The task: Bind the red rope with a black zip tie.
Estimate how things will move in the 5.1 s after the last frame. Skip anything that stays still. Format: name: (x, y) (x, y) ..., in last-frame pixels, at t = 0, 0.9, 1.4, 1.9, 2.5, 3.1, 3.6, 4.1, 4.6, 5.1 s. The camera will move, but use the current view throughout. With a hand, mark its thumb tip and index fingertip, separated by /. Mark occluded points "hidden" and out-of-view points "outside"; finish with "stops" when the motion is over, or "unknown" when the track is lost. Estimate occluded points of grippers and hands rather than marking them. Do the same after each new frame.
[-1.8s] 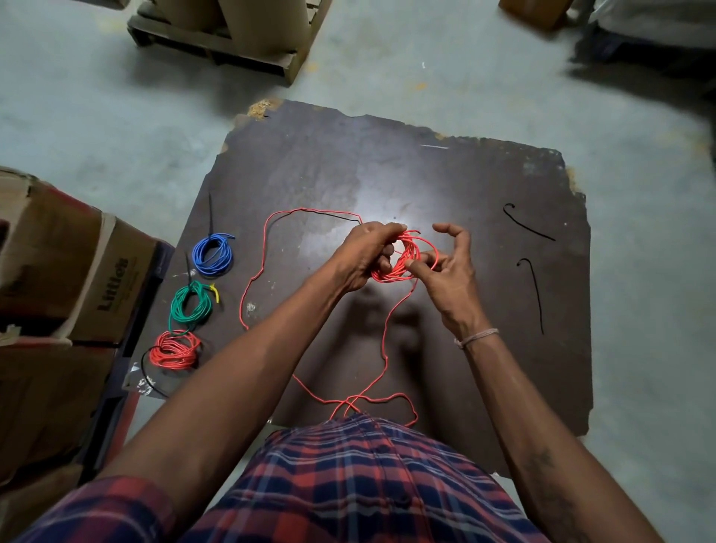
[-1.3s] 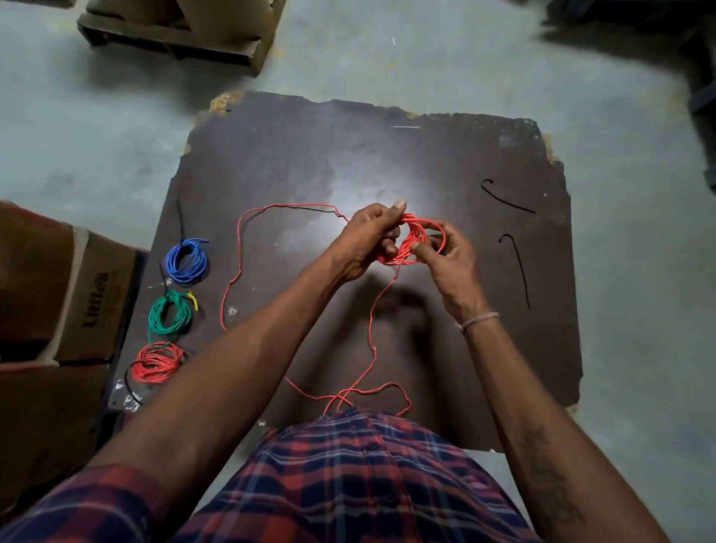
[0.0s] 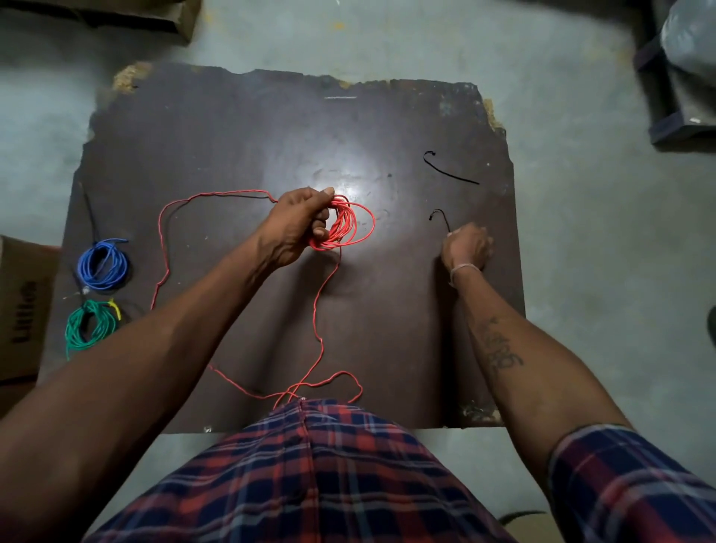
coiled red rope: (342, 224) (267, 219) (259, 221) (260, 224) (263, 218) (256, 207) (249, 201) (250, 208) stops
black zip tie: (449, 228) (255, 150) (242, 162) (247, 210) (247, 205) (251, 161) (240, 147) (236, 144) (238, 175) (235, 182)
left hand: (332, 192)/(322, 206) (242, 192)/(250, 203) (232, 190)/(242, 206) (234, 185)/(249, 201) (243, 186)/(253, 198) (238, 183)/(241, 178) (218, 166)/(236, 171) (240, 174)/(233, 174) (242, 181)/(241, 180) (240, 181)/(240, 179)
right hand: (457, 232)/(467, 234) (272, 186)/(270, 181) (246, 195)/(255, 189) (258, 208)/(251, 208) (256, 200)/(254, 200) (252, 177)/(259, 175) (257, 159)/(252, 153) (253, 149)/(248, 150) (254, 161)/(266, 181) (250, 167)/(260, 180)

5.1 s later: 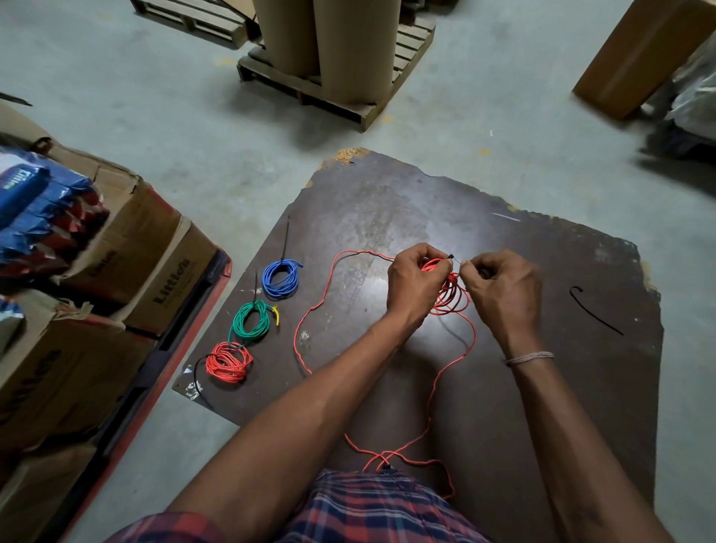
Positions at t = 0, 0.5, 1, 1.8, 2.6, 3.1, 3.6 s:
coiled red rope: (446, 290) (448, 290) (448, 291) (443, 294) (445, 305) (444, 320) (441, 324)
black zip tie: (462, 269) (462, 269) (463, 270) (466, 277) (468, 295) (476, 271) (460, 286)
left hand: (448, 264)/(448, 263) (448, 265)/(449, 264) (448, 266)/(449, 264) (445, 268)/(447, 269) (454, 284)/(456, 283) (450, 291)/(453, 295) (440, 291)/(442, 304)
right hand: (468, 259)/(466, 270) (469, 264)/(466, 274) (470, 265)/(467, 279) (468, 275)/(470, 274) (459, 269)/(457, 272) (496, 241)/(497, 250) (476, 239)/(480, 239)

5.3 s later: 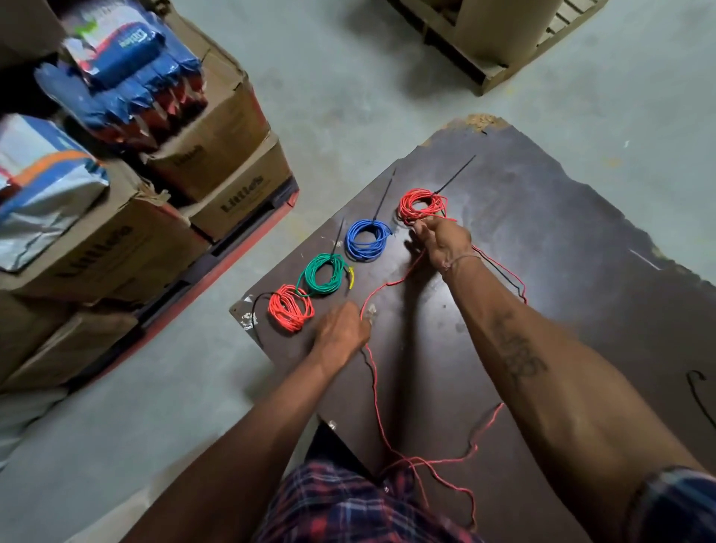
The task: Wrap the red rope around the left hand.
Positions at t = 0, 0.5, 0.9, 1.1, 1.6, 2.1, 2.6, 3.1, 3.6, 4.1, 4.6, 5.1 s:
long red rope: (373, 364) (393, 350) (386, 385) (411, 397) (495, 368) (459, 387) (450, 358) (420, 405) (419, 374) (422, 417) (462, 492) (481, 538)
left hand: (370, 311)/(348, 318) (398, 294)/(393, 296) (413, 306)/(410, 294) (399, 340)/(386, 314) (412, 418)/(412, 430) (427, 385)/(427, 396) (349, 375)/(343, 393) (351, 335)/(350, 351) (352, 348)/(374, 350) (345, 308)/(369, 296) (406, 390)/(425, 390) (410, 389)/(426, 378)
right hand: (425, 228)/(422, 222) (422, 411)/(426, 411) (406, 444)/(420, 440) (415, 425)/(429, 430) (509, 369)/(510, 387) (467, 404)/(462, 375) (544, 342)/(525, 339) (439, 412)/(412, 357) (437, 345)/(425, 357) (361, 432)/(359, 442) (477, 380)/(468, 383) (412, 444)/(394, 449)

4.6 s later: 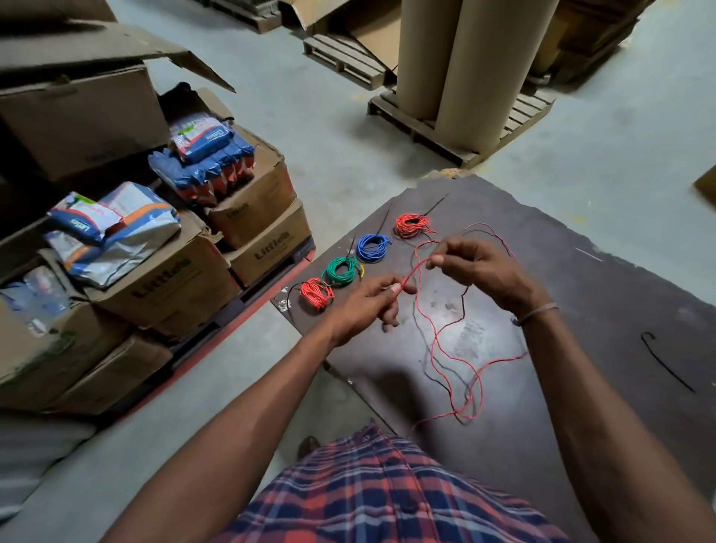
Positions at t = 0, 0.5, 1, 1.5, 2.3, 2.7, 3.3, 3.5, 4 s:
long red rope: (435, 333) (452, 372) (454, 356) (466, 342) (425, 327) (408, 307) (409, 295) (409, 295) (405, 306)
left hand: (398, 286)/(411, 291) (398, 276)/(408, 273) (397, 309)/(398, 314) (406, 310)/(432, 308) (390, 312)/(385, 317) (375, 283)/(398, 289) (342, 234)/(370, 228) (336, 216)/(365, 210) (370, 237)/(395, 243)
right hand: (435, 258)/(433, 267) (405, 329)/(394, 339) (463, 328)/(467, 337) (423, 285)/(427, 303) (434, 316)/(437, 316) (429, 301)/(427, 314) (442, 325)/(439, 337) (436, 320)/(434, 334) (432, 329)/(429, 331)

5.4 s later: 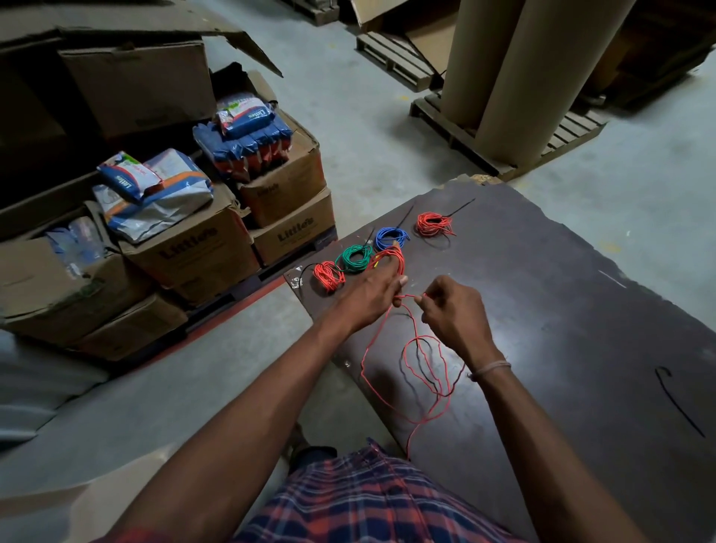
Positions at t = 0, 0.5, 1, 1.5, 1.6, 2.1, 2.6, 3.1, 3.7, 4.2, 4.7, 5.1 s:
long red rope: (412, 322) (409, 320) (425, 333) (389, 282) (385, 281) (394, 290) (361, 265) (365, 258) (396, 318) (403, 308) (368, 271) (403, 305)
left hand: (405, 277)/(399, 279) (400, 298)/(409, 276) (413, 301)/(425, 307) (387, 254)/(410, 259) (387, 259)/(396, 261) (384, 287)/(402, 294) (352, 241)/(373, 238) (375, 270)/(372, 259) (400, 331)/(385, 343) (398, 298)/(415, 313) (374, 255)/(387, 265) (407, 288)/(418, 315)
right hand: (419, 293)/(429, 301) (431, 291)/(427, 300) (452, 268)/(450, 280) (396, 332)/(391, 354) (392, 348)/(389, 352) (433, 270)/(423, 280) (371, 333)/(365, 346) (413, 319)/(423, 307) (448, 280)/(444, 268) (411, 289)/(412, 284) (390, 333)/(388, 348) (454, 255)/(447, 261)

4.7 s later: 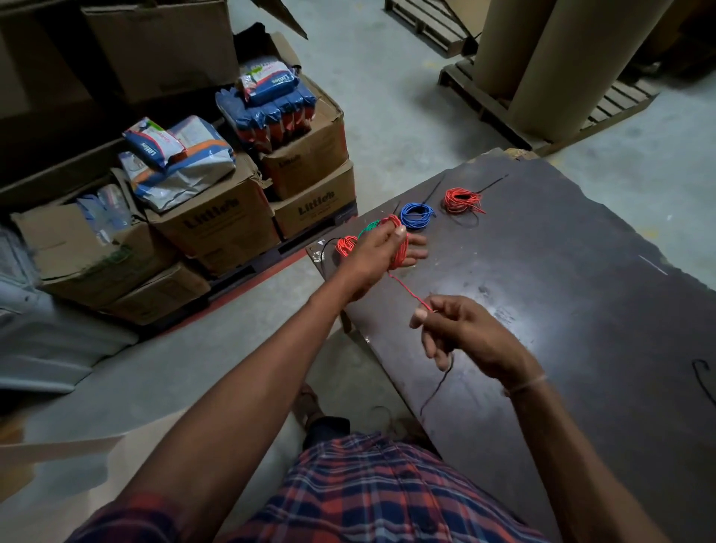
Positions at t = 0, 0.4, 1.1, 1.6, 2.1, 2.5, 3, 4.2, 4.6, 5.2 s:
long red rope: (397, 246) (432, 282) (418, 250) (425, 266) (421, 237) (412, 221) (432, 260) (425, 276) (396, 238) (412, 282)
left hand: (403, 230)/(415, 241) (437, 265)/(446, 294) (414, 222)/(437, 232) (428, 263)/(426, 287) (419, 219)/(442, 227) (419, 230)/(419, 248) (431, 241)/(456, 259) (423, 257)/(452, 277) (391, 215)/(418, 227) (417, 264)/(436, 289)
right hand: (418, 311)/(415, 326) (490, 232)/(482, 238) (400, 312)/(407, 333) (481, 265)/(471, 274) (424, 287)/(413, 300) (444, 288)/(436, 293) (463, 239)/(460, 249) (457, 249)/(453, 259) (409, 302)/(398, 313) (455, 245)/(457, 254)

